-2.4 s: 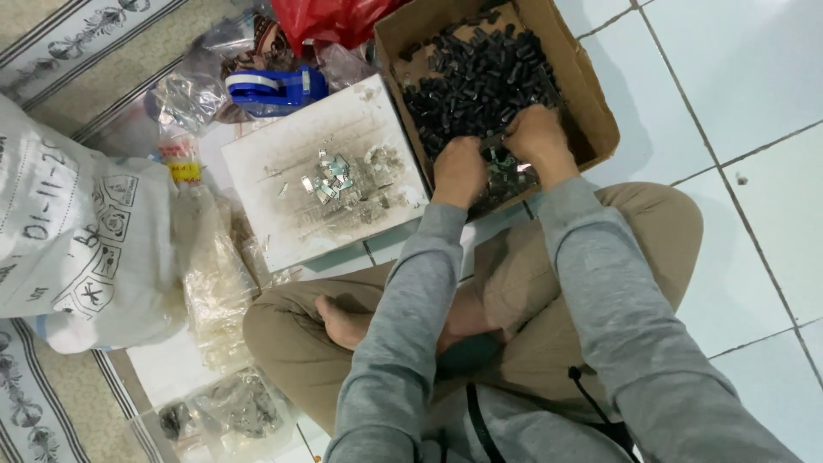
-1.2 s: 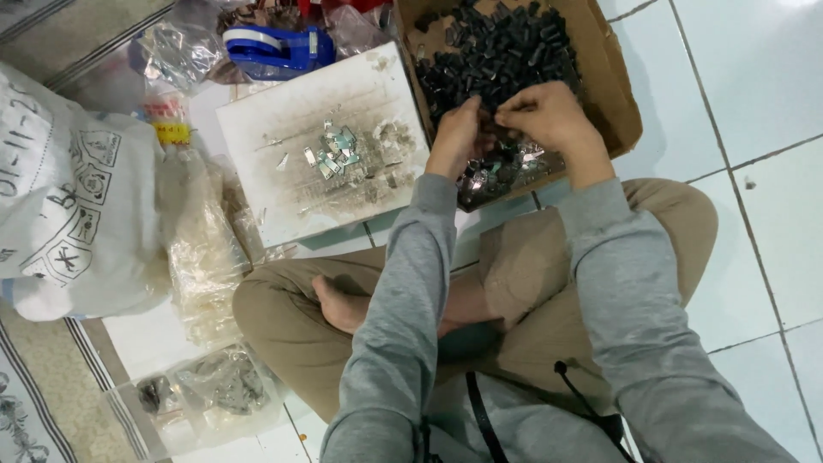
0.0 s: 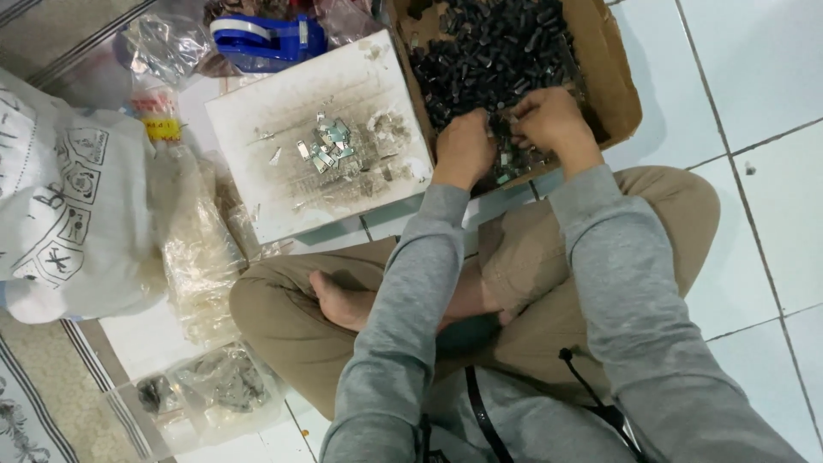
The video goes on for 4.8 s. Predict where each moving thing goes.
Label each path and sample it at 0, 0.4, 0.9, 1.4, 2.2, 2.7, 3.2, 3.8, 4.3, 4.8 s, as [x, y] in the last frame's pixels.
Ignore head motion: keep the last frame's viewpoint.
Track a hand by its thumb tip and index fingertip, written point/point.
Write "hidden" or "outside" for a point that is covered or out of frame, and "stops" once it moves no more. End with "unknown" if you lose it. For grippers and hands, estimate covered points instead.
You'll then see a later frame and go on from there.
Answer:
handful of silver metal clips: hidden hidden hidden [503, 127] [485, 129] [484, 126] [482, 124] [337, 132] hidden hidden
left hand: [484, 140]/[482, 137] [498, 150]/[495, 154] [503, 150]/[497, 149] [501, 117]/[507, 119] [472, 102]/[494, 109] [461, 108]/[487, 102] [479, 112]/[480, 96] [343, 121]/[342, 104] [374, 140]/[353, 113] [482, 135]/[490, 127]
right hand: [513, 132]/[512, 120] [534, 132]/[527, 128] [526, 131]/[525, 123] [526, 114]/[521, 103] [524, 89]/[517, 83] [511, 114]/[503, 96] [494, 117]/[492, 98] [475, 113]/[472, 90] [520, 123]/[525, 112] [514, 139]/[514, 150]

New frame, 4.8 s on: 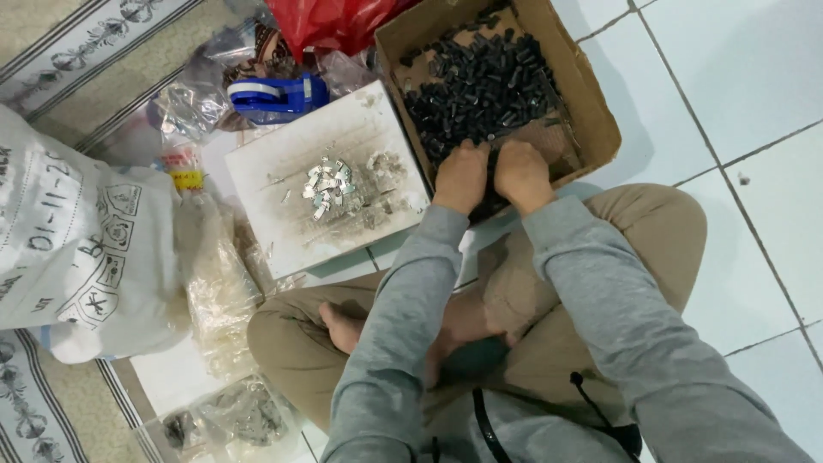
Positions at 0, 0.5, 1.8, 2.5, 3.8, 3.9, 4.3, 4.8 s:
pile of small silver metal clips: [329, 186] [329, 186] [329, 186] [329, 186] [329, 186] [329, 186] [346, 182] [345, 176]
handful of silver metal clips: hidden hidden [492, 151] [491, 147] [383, 167] [352, 178] hidden hidden
left hand: [474, 163]/[481, 156] [473, 158]/[476, 164] [478, 148]/[486, 150] [489, 151]/[490, 144] [372, 168]/[373, 151] [335, 184]/[335, 166] [314, 196]/[295, 169] [324, 211]/[310, 181]
right hand: [508, 164]/[509, 175] [520, 160]/[522, 167] [501, 154]/[494, 141] [497, 141]/[496, 141] [396, 169]/[389, 156] [375, 176]/[366, 168] [337, 182]/[324, 174] [340, 195]/[311, 169]

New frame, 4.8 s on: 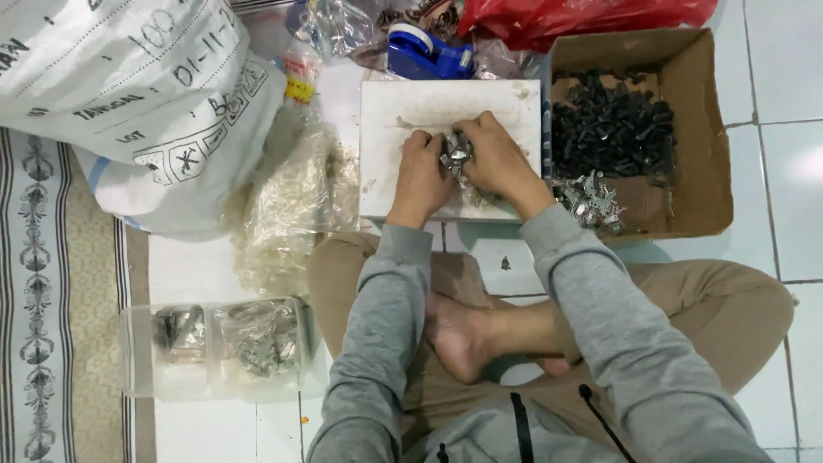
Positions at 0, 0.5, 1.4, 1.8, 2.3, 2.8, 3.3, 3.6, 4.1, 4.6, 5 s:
left hand: [442, 172]/[442, 138] [479, 165]/[487, 136] [563, 187]/[559, 189] [571, 191]/[566, 190] [564, 191]/[572, 196] [581, 191]/[582, 183] [584, 190]/[579, 192] [593, 211]/[598, 202] [593, 203]/[592, 211] [598, 201]/[597, 199] [621, 189]/[619, 175]
right hand: [472, 162]/[455, 128] [642, 178]/[640, 161] [616, 206]/[614, 201] [605, 188]/[608, 189] [656, 206]/[666, 217] [607, 207]/[606, 210] [613, 202]/[609, 199] [638, 204]/[634, 196] [636, 206]/[633, 204] [640, 201]/[631, 197] [627, 187]/[628, 188]

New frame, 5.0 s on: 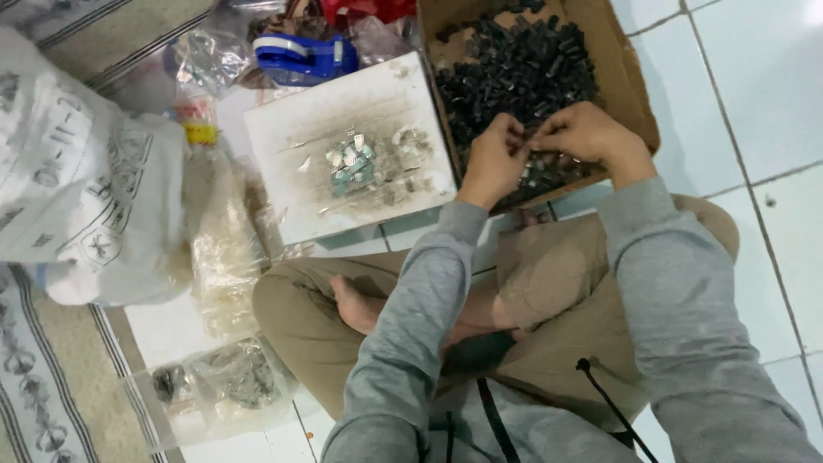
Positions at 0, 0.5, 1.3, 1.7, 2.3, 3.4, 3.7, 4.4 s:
left hand: [524, 148]/[520, 133] [390, 191]/[316, 154] [364, 177]/[329, 151] [496, 166]/[499, 172] [485, 173]/[485, 170] [521, 169]/[522, 152] [513, 146]/[516, 144] [510, 146]/[515, 135]
right hand: [528, 145]/[534, 144] [452, 156]/[448, 145] [496, 144]/[507, 134] [539, 169]/[548, 170] [521, 167]/[522, 181] [531, 164]/[528, 161] [529, 160]/[526, 156] [526, 157]/[521, 147]

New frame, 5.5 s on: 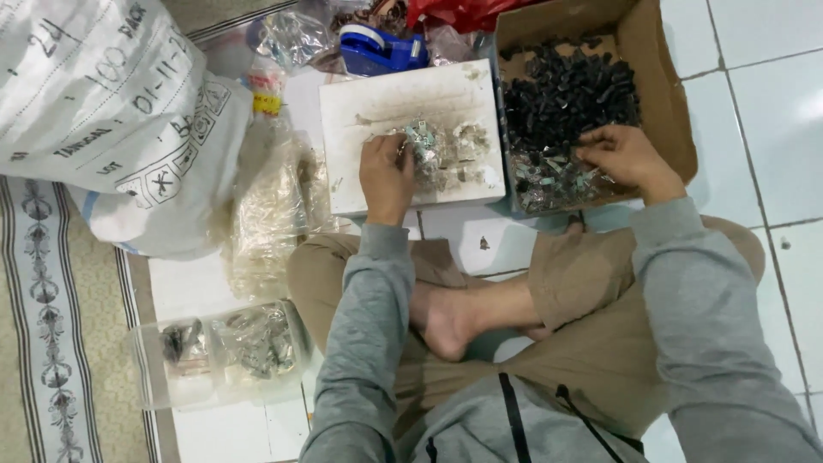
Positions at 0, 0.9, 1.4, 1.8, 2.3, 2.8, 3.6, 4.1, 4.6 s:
left hand: [407, 146]/[405, 140] [534, 155]/[545, 150] [545, 131]/[554, 126] [567, 123]/[576, 122] [573, 136]/[570, 131] [544, 146]/[554, 152] [545, 164]/[542, 174] [553, 166]/[559, 173] [559, 158]/[560, 160]
right hand: [583, 151]/[585, 140] [532, 186]/[530, 190] [542, 181]/[544, 186] [538, 179]/[539, 178] [583, 168]/[578, 157] [584, 156]/[581, 149] [581, 169]/[571, 171] [584, 163]/[590, 161] [586, 169]/[589, 166]

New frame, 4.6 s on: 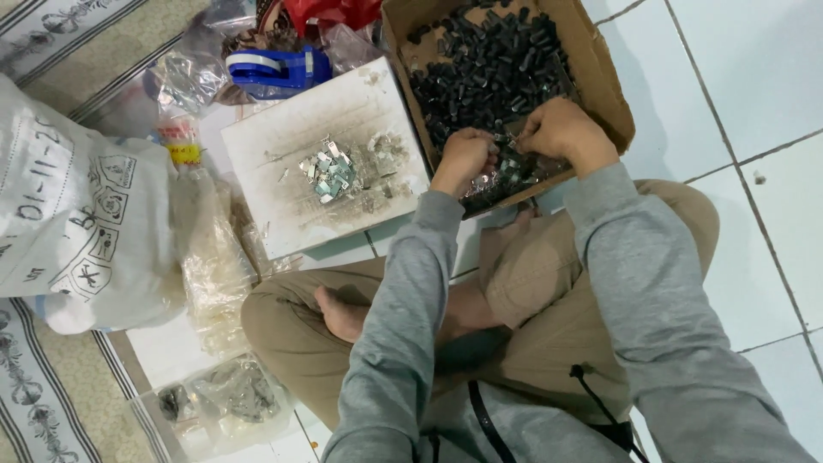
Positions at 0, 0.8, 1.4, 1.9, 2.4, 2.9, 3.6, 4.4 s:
pile of small silver metal clips: [329, 172] [329, 172] [329, 172] [330, 173] [330, 174] [326, 168] [308, 195] [298, 205]
handful of silver metal clips: [496, 143] [480, 142] [484, 122] [328, 158] hidden hidden hidden hidden
left hand: [491, 142]/[495, 141] [480, 123]/[486, 126] [484, 112]/[490, 110] [321, 163]/[328, 146] [308, 194]/[283, 158] [329, 195]/[307, 164] [255, 252]/[258, 244] [267, 242]/[270, 242]
right hand: [517, 151]/[524, 144] [512, 140]/[514, 136] [496, 136]/[494, 138] [470, 126]/[469, 119] [326, 187]/[322, 146] [316, 190]/[302, 158] [305, 198]/[301, 163] [304, 202]/[301, 165]

